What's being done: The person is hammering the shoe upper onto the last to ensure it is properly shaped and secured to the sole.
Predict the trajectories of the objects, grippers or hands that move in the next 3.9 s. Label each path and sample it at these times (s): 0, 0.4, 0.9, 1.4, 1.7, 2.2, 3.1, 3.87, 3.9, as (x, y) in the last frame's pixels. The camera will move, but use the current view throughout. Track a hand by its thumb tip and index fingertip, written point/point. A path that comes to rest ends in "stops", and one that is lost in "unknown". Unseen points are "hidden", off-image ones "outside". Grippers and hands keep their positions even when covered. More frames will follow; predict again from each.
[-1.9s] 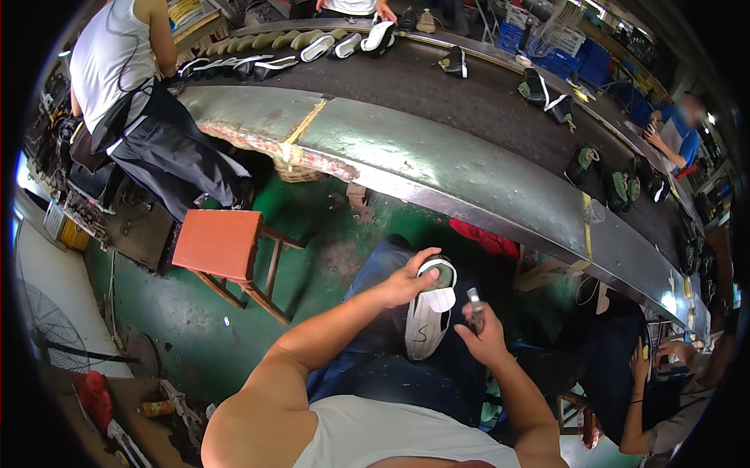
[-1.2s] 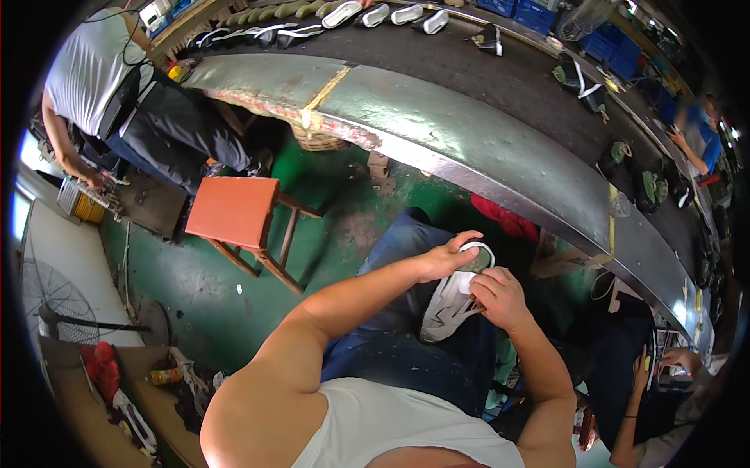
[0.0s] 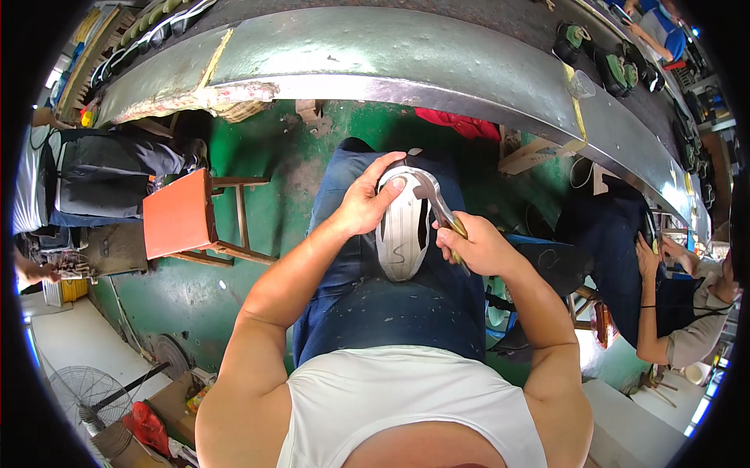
metal lasting pliers with hammer head: (441, 211) (433, 212) (489, 225) (467, 241) (468, 190) (488, 158) (454, 249) (422, 238) (427, 235)
black shoe on green last: (404, 222) (401, 222) (426, 266) (420, 275) (434, 246) (428, 218) (421, 217) stops
left hand: (403, 182)/(405, 157) (401, 185)/(403, 158) (419, 296)/(435, 261) (418, 310)/(424, 280) (433, 274)/(436, 223) (419, 212)/(416, 188) (407, 250)/(397, 205) (389, 201)/(395, 202) (389, 202)/(395, 202)
right hand: (439, 236)/(435, 231) (438, 235)/(442, 222) (453, 254)/(459, 229) (434, 269)/(442, 245) (446, 232)/(450, 199) (452, 202)/(466, 179) (463, 271)/(459, 248) (430, 267)/(432, 257) (434, 261)/(437, 249)

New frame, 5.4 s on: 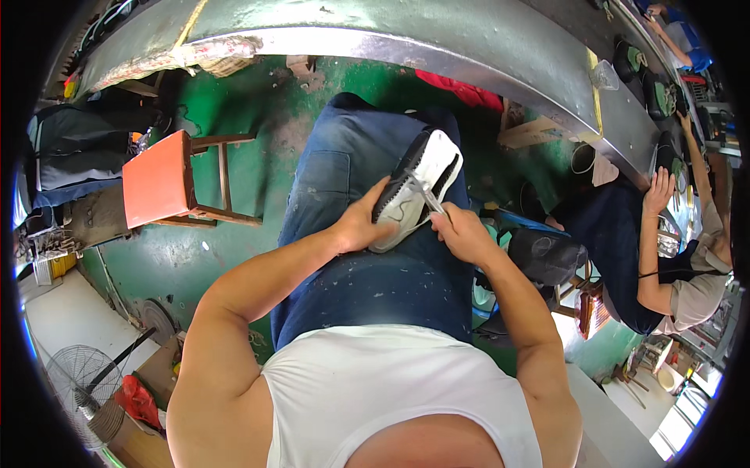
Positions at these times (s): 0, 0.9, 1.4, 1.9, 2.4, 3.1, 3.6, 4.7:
metal lasting pliers with hammer head: (430, 199) (453, 211) (447, 192) (424, 204) (470, 193) (427, 219) (434, 242) (439, 218)
left hand: (395, 221)/(384, 173) (397, 177)/(390, 177) (403, 165)/(401, 170) (416, 166)/(411, 157) (430, 172)/(416, 162) (427, 174)/(419, 169) (422, 207)/(411, 162) (402, 219)/(390, 171)
right hand: (433, 217)/(440, 213) (459, 242)/(458, 227) (454, 215)/(459, 215) (414, 221)/(409, 225) (469, 206)/(463, 218) (440, 240)/(443, 219) (447, 266)/(451, 249) (446, 233)/(451, 235)

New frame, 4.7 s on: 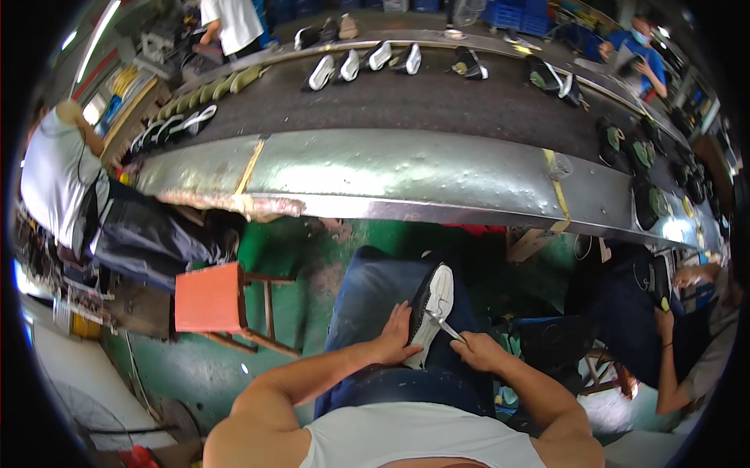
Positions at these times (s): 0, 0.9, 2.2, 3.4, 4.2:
metal lasting pliers with hammer head: (450, 331) (449, 122) (454, 134) hidden (468, 263)
black shoe on green last: (430, 314) (305, 169) (390, 93) stops
black shoe on olive last with cord loop: (320, 73) (320, 73) (319, 79) (402, 264) (432, 305)
left hand: (421, 338)/(407, 301) (296, 142)/(297, 139) (318, 76)/(311, 82) (351, 278)/(342, 245) (396, 340)/(392, 306)
right hand: (456, 341)/(464, 343) (455, 134)/(463, 124) (459, 149)/(469, 132) (415, 263)/(389, 268) (466, 263)/(454, 277)

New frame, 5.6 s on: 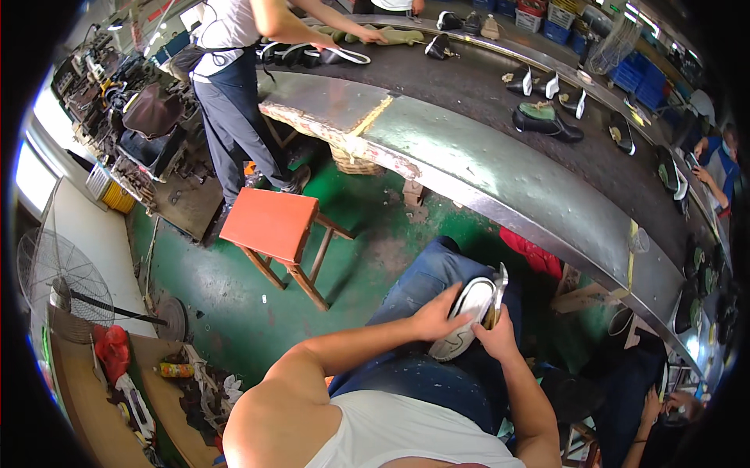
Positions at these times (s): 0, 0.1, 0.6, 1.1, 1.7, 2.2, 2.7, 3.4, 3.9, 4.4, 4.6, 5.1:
metal lasting pliers with hammer head: (498, 296) (491, 298) (493, 270) (484, 317) (479, 309) (477, 321) (485, 329) (533, 317) (520, 302) (490, 347) (486, 350) (479, 348)
black shoe on olive last with cord loop: (463, 318) (459, 319) (463, 316) (459, 315) (458, 316) (456, 320) (463, 324) (486, 323) (478, 327) (480, 329) (482, 331) (483, 323)
left hand: (466, 313)/(462, 282) (477, 303)/(472, 272) (473, 294)/(476, 272) (466, 285)/(472, 268) (466, 282)/(471, 270) (465, 289)/(471, 273) (476, 292)/(479, 276) (475, 349)/(498, 289) (479, 334)/(479, 306) (456, 357)/(460, 319) (466, 334)/(467, 319) (460, 309)/(462, 308)
right hand: (474, 325)/(492, 306) (476, 326)/(488, 307) (489, 291)/(498, 274) (480, 337)/(474, 330) (475, 321)/(480, 313) (476, 333)/(483, 327) (483, 357)/(487, 347) (497, 352)/(513, 320) (495, 324)/(502, 318) (502, 359)/(508, 344) (497, 367)/(503, 358) (482, 368)/(490, 363)

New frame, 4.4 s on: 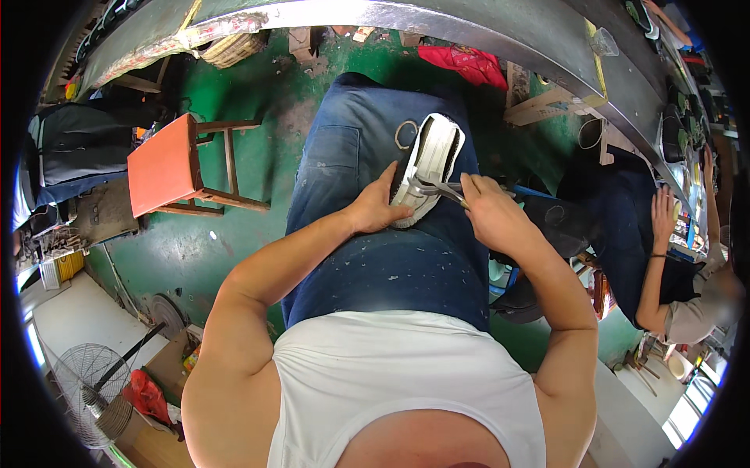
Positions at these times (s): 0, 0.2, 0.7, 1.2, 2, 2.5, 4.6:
metal lasting pliers with hammer head: (443, 191) (439, 195) (432, 195) (444, 185) (476, 149) (452, 169) (443, 179)
black shoe on olive last with cord loop: (425, 168) (428, 171) (421, 158) (420, 155) (426, 154) (421, 163) (431, 152)
left hand: (409, 211)/(397, 164) (407, 183)/(405, 161) (390, 152)/(394, 149) (397, 155)/(396, 145) (415, 177)/(431, 150) (406, 197)/(389, 154) (417, 141)/(418, 137)
right hand: (464, 202)/(465, 181) (462, 214)/(466, 200) (443, 219)/(452, 209) (466, 208)/(464, 178) (475, 179)/(484, 180) (452, 188)/(461, 189) (439, 200)/(436, 205)

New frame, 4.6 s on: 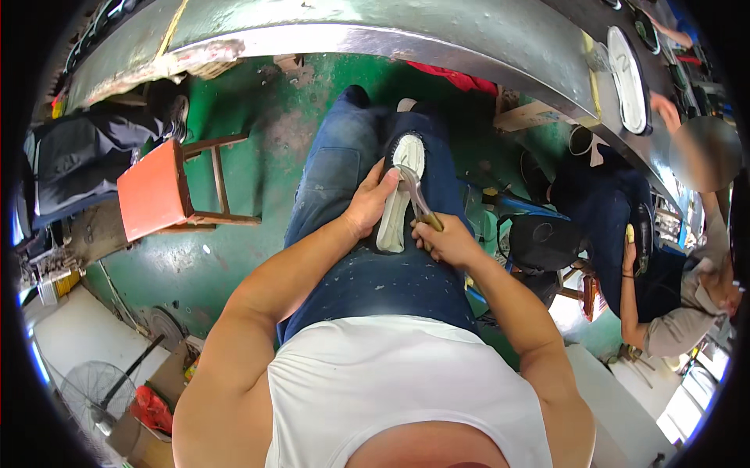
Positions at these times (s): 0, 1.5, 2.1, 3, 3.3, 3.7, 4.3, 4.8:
metal lasting pliers with hammer head: (420, 201) (445, 239) (480, 194) (568, 88) stops
black shoe on olive last with cord loop: (401, 191) (428, 200) (424, 194) outside outside stops
black shoe on green last: (627, 80) (627, 80) (627, 80) (623, 103) (601, 14) (511, 12) (498, 19) (498, 19)
black shoe on green last: hidden (648, 118) (648, 118) (648, 118) (648, 118) (648, 118) (641, 120) outside
left hand: (390, 171)/(392, 162) (410, 215)/(396, 180) (405, 213)/(396, 182) outside outside outside outside outside
right hand: (415, 227)/(412, 231) (456, 255)/(458, 256) (483, 215)/(484, 216) (619, 61)/(629, 67) (611, 19)/(615, 3) (510, 53)/(487, 26) (633, 102)/(642, 96) outside

